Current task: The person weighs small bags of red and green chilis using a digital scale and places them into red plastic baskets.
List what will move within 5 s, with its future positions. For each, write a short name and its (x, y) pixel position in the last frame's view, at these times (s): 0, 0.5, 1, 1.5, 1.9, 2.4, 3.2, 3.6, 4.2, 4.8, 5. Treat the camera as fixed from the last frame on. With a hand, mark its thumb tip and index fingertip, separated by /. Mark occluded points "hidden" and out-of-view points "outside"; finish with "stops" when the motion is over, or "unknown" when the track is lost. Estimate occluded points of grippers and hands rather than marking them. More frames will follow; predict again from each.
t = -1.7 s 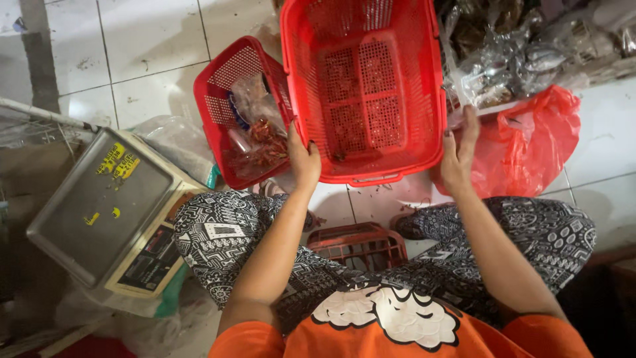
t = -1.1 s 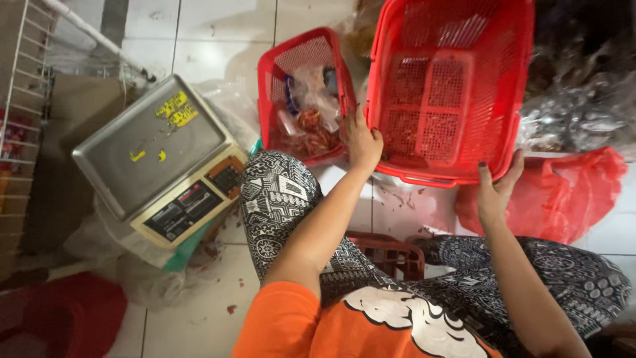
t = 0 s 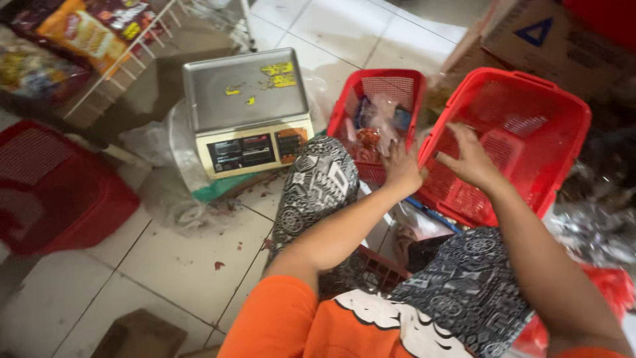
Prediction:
large red plastic basket: (505, 147) (500, 154) (492, 167) (475, 176) stops
left hand: (426, 171)/(411, 138) (413, 192)/(401, 165) (419, 194)/(407, 159) (335, 144)/(317, 101) (314, 152)/(282, 120) (294, 157)/(260, 127) (274, 158)/(254, 132) (263, 166)/(238, 141) (220, 148)/(195, 137) (228, 167)/(205, 142) (228, 168)/(206, 144)
right hand: (434, 156)/(446, 119) (454, 176)/(462, 150) (440, 212)/(447, 189) (348, 145)/(360, 110) (313, 152)/(319, 116) (312, 156)/(314, 125) (302, 155)/(297, 133) (281, 162)/(270, 133) (305, 163)/(296, 139) (255, 146)/(254, 123) (284, 111)/(299, 109)

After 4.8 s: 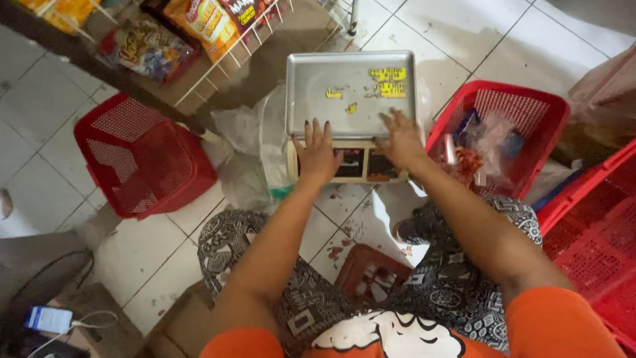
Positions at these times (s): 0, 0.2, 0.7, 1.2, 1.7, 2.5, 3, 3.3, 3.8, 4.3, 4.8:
small clear bag of chilis: hidden hidden hidden hidden hidden hidden hidden hidden (420, 143) (385, 183) (336, 143)
left hand: (342, 152)/(326, 121) (341, 153)/(325, 123) (343, 157)/(330, 125) (343, 157)/(330, 123) (333, 174)/(320, 143) (327, 183)/(319, 159) (336, 182)/(324, 152) (342, 176)/(334, 149) (365, 174)/(363, 150) (376, 172)/(374, 162) (337, 140)/(334, 144)
right hand: (377, 138)/(385, 111) (414, 102)/(427, 102) (417, 96)/(403, 101) (425, 79)/(433, 83) (383, 189)/(378, 163) (373, 178)/(378, 151) (428, 166)/(434, 163) (425, 169)/(441, 165) (447, 140)/(441, 132) (440, 135)/(438, 129) (392, 154)/(393, 141)

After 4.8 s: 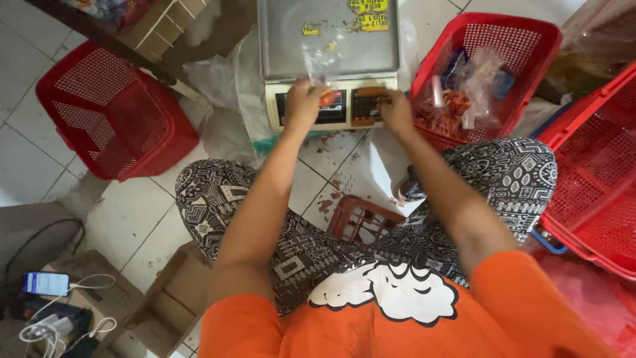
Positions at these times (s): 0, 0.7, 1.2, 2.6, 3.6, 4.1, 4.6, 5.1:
small clear bag of chilis: (323, 89) (317, 95) (316, 96) (303, 83) (296, 85) (298, 86) (292, 82) (298, 86)
left hand: (324, 86)/(321, 92) (312, 88)/(317, 90) (309, 88)/(311, 87) (294, 71)/(302, 77) (286, 73)/(294, 74) (286, 74)/(294, 74) (281, 72)/(292, 76) (287, 74)/(295, 76)
right hand: (382, 100)/(382, 85) (378, 129)/(369, 103) (382, 128)/(377, 106) (377, 145)/(366, 122) (375, 145)/(366, 120) (374, 137)/(370, 108) (373, 139)/(365, 113) (377, 134)/(372, 99)

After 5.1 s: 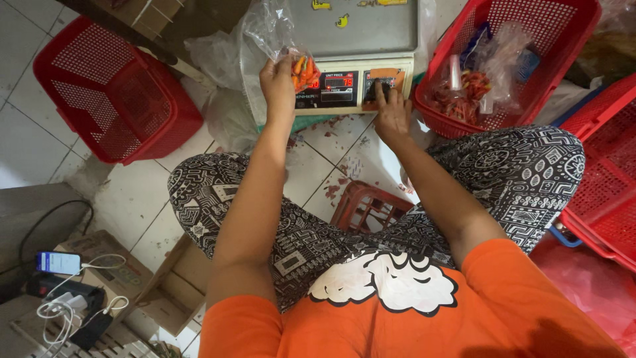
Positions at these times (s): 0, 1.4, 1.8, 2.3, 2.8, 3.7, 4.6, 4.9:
small clear bag of chilis: (300, 68) (365, 11) (352, 14) (352, 14) (359, 71) (329, 121) (383, 45) (349, 97)
left hand: (289, 54)/(298, 56) (321, 58)/(315, 48) (319, 61)/(313, 51) (315, 70)/(315, 58) (375, 73)/(373, 45) (355, 115)/(354, 109) (351, 72)/(352, 65) (357, 78)/(363, 72)
right hand: (385, 118)/(380, 80) (377, 30)/(378, 26) (407, 50)/(405, 25) (380, 68)/(378, 49) (363, 69)/(363, 65) (373, 109)/(369, 100) (369, 95)/(354, 91) (372, 81)/(372, 73)

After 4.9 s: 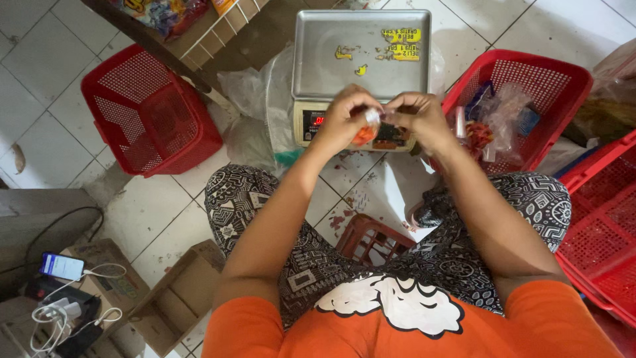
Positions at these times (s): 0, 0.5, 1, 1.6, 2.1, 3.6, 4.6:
small clear bag of chilis: (366, 129) (370, 122) (369, 123) (378, 137) (376, 135) (384, 133) (381, 138)
left hand: (374, 114)/(380, 109) (368, 110)/(365, 105) (367, 114)/(359, 113) (379, 131)/(372, 122) (370, 117)/(367, 114) stops
right hand: (386, 118)/(387, 111) (377, 122)/(382, 114) (372, 128)/(378, 115) (384, 124)/(383, 120) (380, 116)/(379, 114) stops

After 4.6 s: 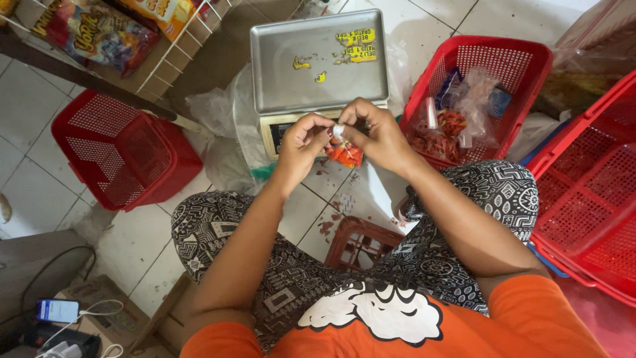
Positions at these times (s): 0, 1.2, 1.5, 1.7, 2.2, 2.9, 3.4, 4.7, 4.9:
small clear bag of chilis: (344, 150) (335, 147) (335, 142) (335, 147) (338, 149) (339, 156) (338, 158) stops
left hand: (330, 132)/(333, 126) (327, 134)/(326, 128) (326, 134)/(327, 126) (328, 132)/(327, 126) (331, 134)/(332, 114) (341, 136)/(339, 127) (341, 142)/(348, 128) stops

